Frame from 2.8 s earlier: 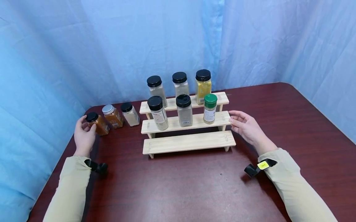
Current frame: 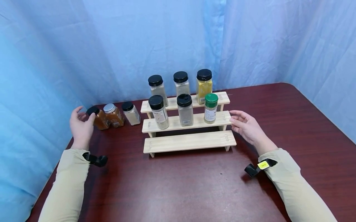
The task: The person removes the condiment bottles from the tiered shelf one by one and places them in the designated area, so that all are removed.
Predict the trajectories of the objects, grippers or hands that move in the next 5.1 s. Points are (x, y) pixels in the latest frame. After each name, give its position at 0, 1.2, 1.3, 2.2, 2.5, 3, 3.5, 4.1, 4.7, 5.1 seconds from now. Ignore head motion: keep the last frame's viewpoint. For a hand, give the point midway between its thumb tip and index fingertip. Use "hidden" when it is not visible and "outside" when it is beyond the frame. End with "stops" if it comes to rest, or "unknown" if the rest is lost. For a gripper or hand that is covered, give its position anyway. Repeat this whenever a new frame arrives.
left hand: (92, 109) (123, 94) (128, 94) (157, 102) (161, 104) (163, 106) (163, 107) (164, 107) (163, 107) (157, 109)

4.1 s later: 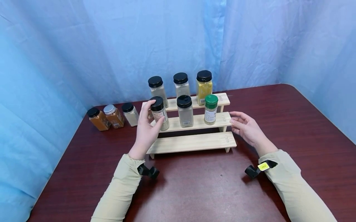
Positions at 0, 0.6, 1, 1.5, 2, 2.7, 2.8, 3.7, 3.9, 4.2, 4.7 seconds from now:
round black-capped spice bottle with white label: (160, 113) (159, 114) (156, 115) (149, 119) (139, 121) (123, 128) (122, 129) (126, 130) (126, 130) (126, 128) (127, 125)
left hand: (164, 108) (163, 108) (157, 110) (148, 114) (138, 118) (122, 123) (121, 124) (127, 124) (127, 124) (127, 123) (128, 121)

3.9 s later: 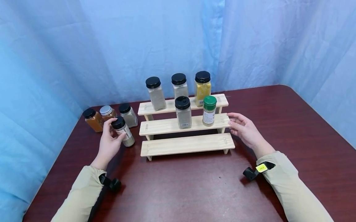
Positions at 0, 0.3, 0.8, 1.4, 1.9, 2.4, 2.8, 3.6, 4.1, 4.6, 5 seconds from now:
left hand: (124, 125) (124, 124) (126, 122) (126, 121) (126, 120) (127, 120) (123, 118) (118, 115) (135, 109) (154, 106) (172, 105)

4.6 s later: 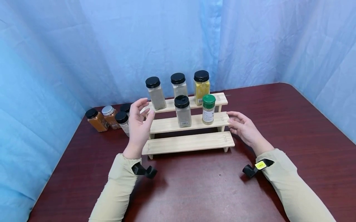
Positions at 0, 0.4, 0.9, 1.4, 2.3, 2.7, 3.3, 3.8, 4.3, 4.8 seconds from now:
square black-capped jar of grey spice: (183, 112) (183, 112) (183, 112) (183, 111) (183, 112) (180, 113) (174, 117) (167, 121) (151, 132) (129, 140)
left hand: (154, 105) (172, 105) (186, 106) (189, 107) (187, 108) (184, 109) (176, 112) (168, 117) (154, 131) (131, 137)

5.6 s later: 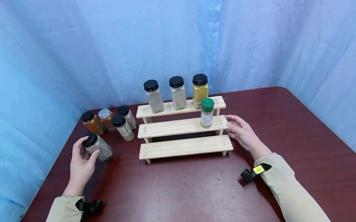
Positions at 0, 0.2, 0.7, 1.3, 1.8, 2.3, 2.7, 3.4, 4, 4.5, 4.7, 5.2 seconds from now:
square black-capped jar of grey spice: (98, 147) (99, 146) (104, 142) (106, 142) (107, 143) (107, 140) (109, 138) stops
left hand: (98, 142) (98, 140) (104, 138) (105, 137) (105, 139) (107, 135) (109, 132) (109, 131) (106, 130) (101, 128) (100, 127) (106, 128)

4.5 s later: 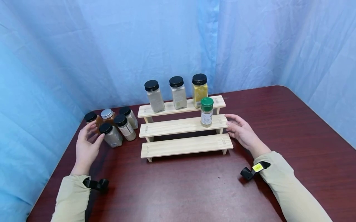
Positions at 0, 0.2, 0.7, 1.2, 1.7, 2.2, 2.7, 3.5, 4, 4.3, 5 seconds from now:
left hand: (104, 127) (103, 127) (109, 127) (117, 124) (130, 117) (150, 109) (171, 107) (205, 108) (210, 108) (210, 109) (211, 111)

